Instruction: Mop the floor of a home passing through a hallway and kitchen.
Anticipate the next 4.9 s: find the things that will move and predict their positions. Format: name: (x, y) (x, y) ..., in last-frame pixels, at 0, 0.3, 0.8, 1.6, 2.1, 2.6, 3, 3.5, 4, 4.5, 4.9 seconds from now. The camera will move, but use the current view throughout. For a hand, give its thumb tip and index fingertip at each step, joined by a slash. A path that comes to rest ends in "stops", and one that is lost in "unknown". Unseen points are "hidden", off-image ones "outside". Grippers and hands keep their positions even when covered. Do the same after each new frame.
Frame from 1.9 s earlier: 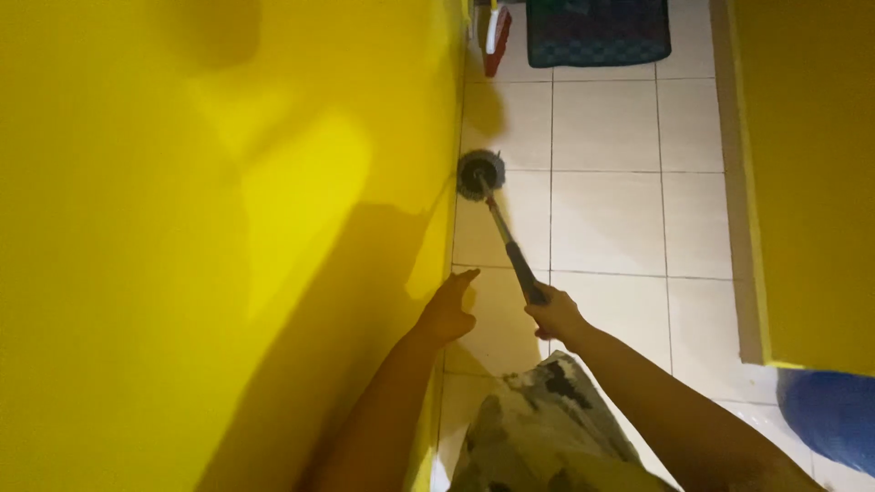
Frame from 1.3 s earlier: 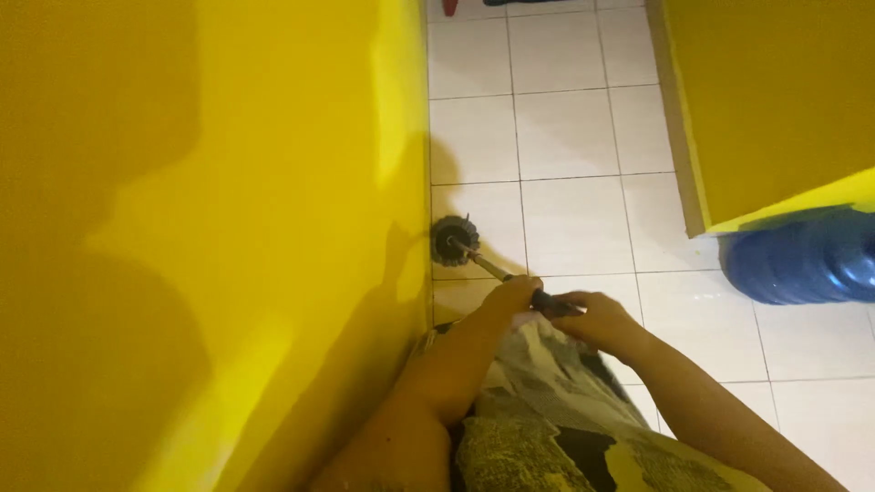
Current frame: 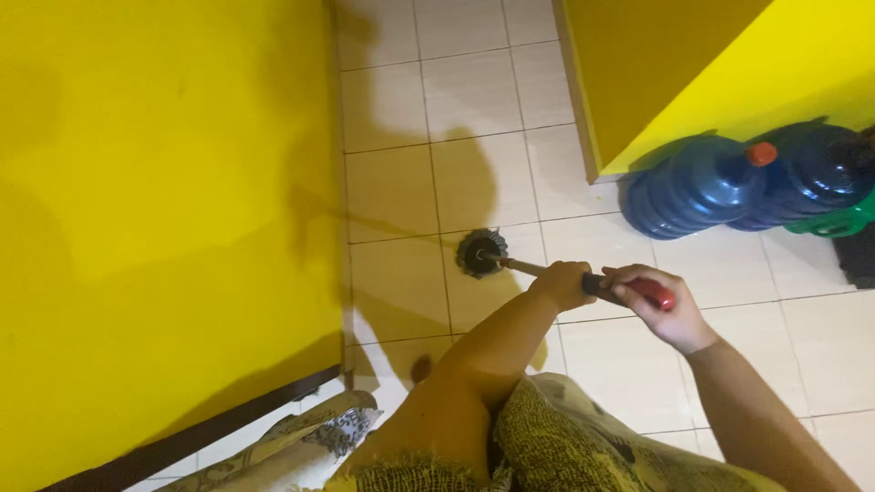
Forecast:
spin mop with red and black handle: (530, 269) (445, 288) (389, 292) (619, 334) (628, 341) (418, 343) (386, 343) (565, 397) (626, 442) (448, 448) (477, 452)
left hand: (593, 295)/(585, 283) (503, 300)/(495, 295) (407, 295)/(405, 291) (676, 407)/(654, 378) (692, 391)/(681, 373) (475, 351)/(466, 344) (443, 361)/(432, 357) (607, 457)/(603, 429) outside/(674, 482) (491, 472)/(486, 454) (521, 463)/(513, 434)
right hand: (619, 290)/(613, 284) (507, 310)/(502, 299) (391, 310)/(391, 300) (707, 414)/(712, 405) (750, 419)/(739, 408) (484, 376)/(478, 369) (429, 395)/(432, 384) outside outside outside outside

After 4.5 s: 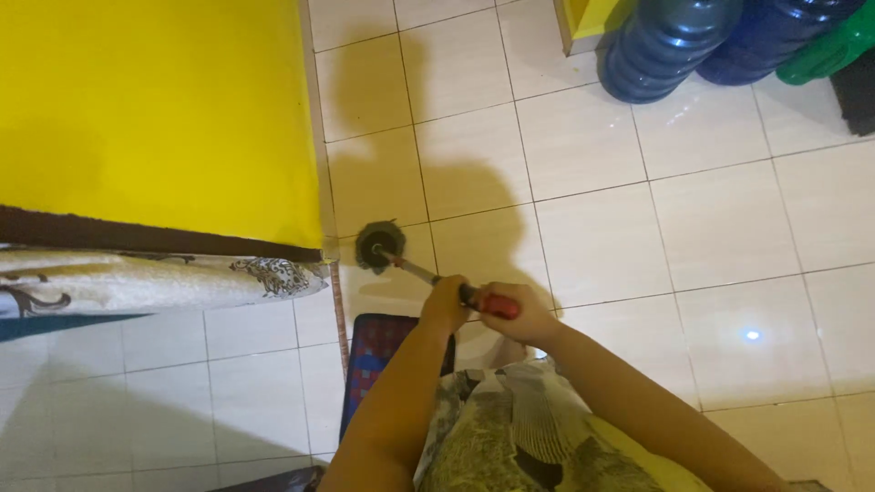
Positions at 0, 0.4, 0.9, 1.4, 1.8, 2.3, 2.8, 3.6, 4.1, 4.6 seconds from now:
spin mop with red and black handle: (425, 275) (447, 267) (651, 292) (484, 322) (327, 326) (446, 383) (537, 477) (373, 358) (480, 419) outside
left hand: (472, 304)/(467, 289) (500, 293)/(489, 263) (708, 355)/(704, 333) (542, 360)/(541, 349) (385, 354)/(390, 340) (495, 423)/(486, 413) outside (428, 378)/(424, 374) (525, 432)/(523, 430) outside
right hand: (484, 321)/(480, 304) (506, 297)/(505, 287) (733, 377)/(743, 375) (577, 391)/(583, 388) (367, 381)/(369, 374) outside outside (417, 437)/(421, 433) outside outside

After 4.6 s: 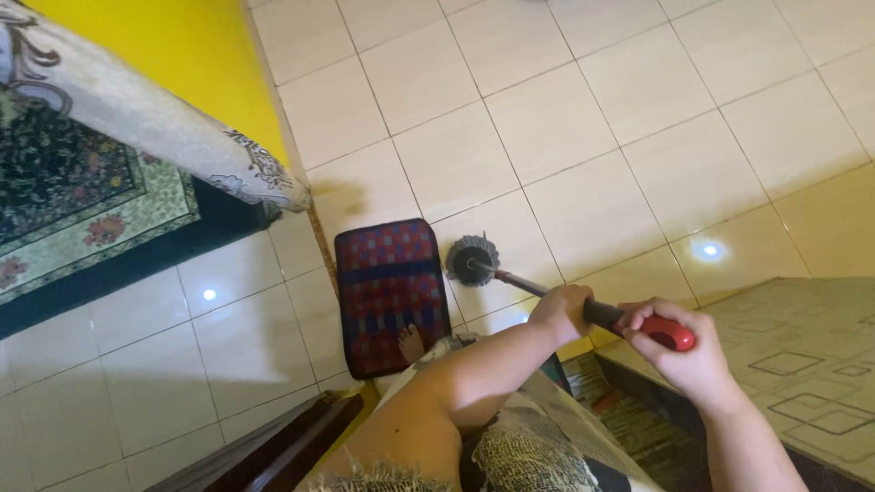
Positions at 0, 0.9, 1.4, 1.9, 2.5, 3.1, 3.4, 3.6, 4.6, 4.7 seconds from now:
spin mop with red and black handle: (533, 288) (465, 301) (503, 381) (425, 449) (554, 467) outside outside outside outside outside
left hand: (588, 318)/(587, 311) (509, 331)/(513, 315) (573, 393)/(560, 376) (488, 449)/(478, 433) (613, 479)/(604, 460) outside outside outside outside outside
right hand: (630, 334)/(634, 330) (534, 389)/(541, 385) (601, 434)/(607, 433) outside outside outside outside outside outside outside

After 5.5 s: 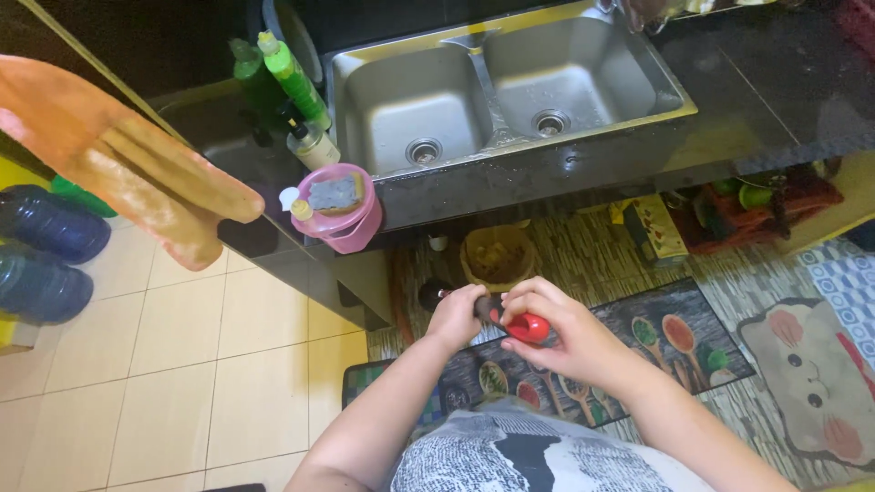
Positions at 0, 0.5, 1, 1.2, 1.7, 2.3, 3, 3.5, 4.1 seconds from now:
spin mop with red and black handle: (488, 309) (492, 316) (503, 334) (470, 325) (465, 318) (475, 334) (430, 312) (409, 288) (401, 282)
left hand: (487, 315)/(486, 303) (482, 327)/(490, 312) (513, 344)/(508, 317) (505, 373)/(504, 341) (509, 352)/(506, 329) (455, 352)/(455, 321) (364, 306)/(363, 283) (323, 316)/(322, 297) (325, 313)/(325, 290)
right hand: (505, 349)/(508, 323) (508, 351)/(510, 324) (504, 363)/(523, 351) (504, 375)/(520, 362) (506, 356)/(525, 349) (510, 389)/(515, 371) (447, 363)/(451, 339) (418, 326)/(427, 304) (406, 314)/(414, 294)

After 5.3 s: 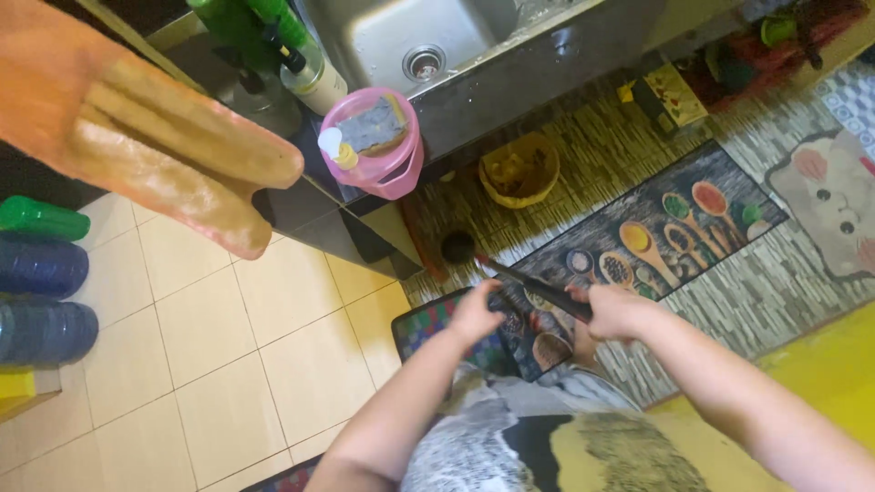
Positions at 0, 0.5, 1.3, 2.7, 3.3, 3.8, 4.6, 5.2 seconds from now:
spin mop with red and black handle: (530, 284) (555, 260) (707, 132) (766, 92) (694, 75) (804, 68) (786, 72) outside
left hand: (501, 316)/(497, 284) (603, 283)/(598, 263) (750, 173)/(750, 157) (796, 138)/(797, 120) (688, 137)/(681, 111) (778, 117)/(779, 92) (747, 117)/(752, 103) outside
right hand: (597, 328)/(571, 298) (667, 279)/(653, 256) (845, 121)/(853, 109) (843, 109)/(851, 109) (757, 87)/(764, 87) (867, 55)/outside (860, 35)/(862, 22) outside

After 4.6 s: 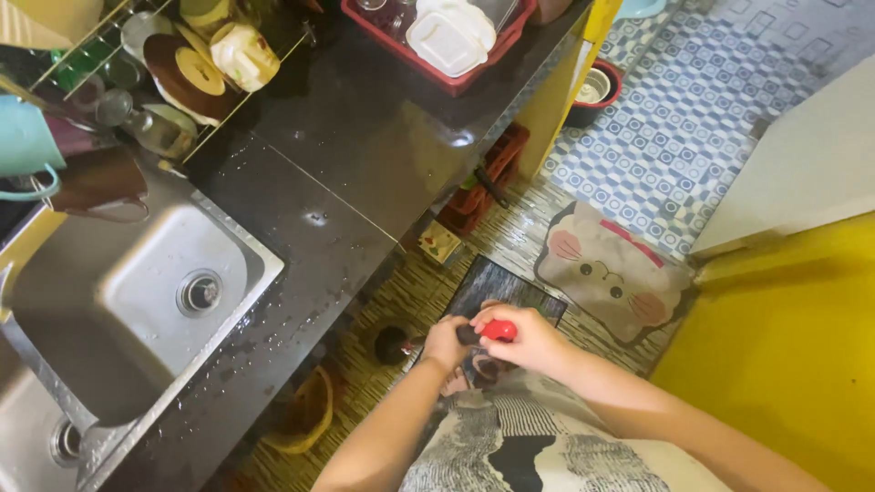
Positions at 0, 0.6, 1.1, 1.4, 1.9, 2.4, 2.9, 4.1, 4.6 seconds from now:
spin mop with red and black handle: (466, 335) (557, 296) (609, 262) (620, 294) (692, 303) (654, 324) (554, 441) outside outside
left hand: (473, 343)/(469, 323) (596, 343)/(605, 319) (617, 298)/(631, 294) (643, 334)/(656, 317) (693, 335)/(705, 333) (648, 379)/(665, 369) outside outside outside
right hand: (486, 344)/(481, 330) (644, 371)/(651, 356) (678, 341)/(688, 330) (722, 340)/(726, 327) (760, 381)/(779, 362) (724, 405)/(743, 396) outside outside outside

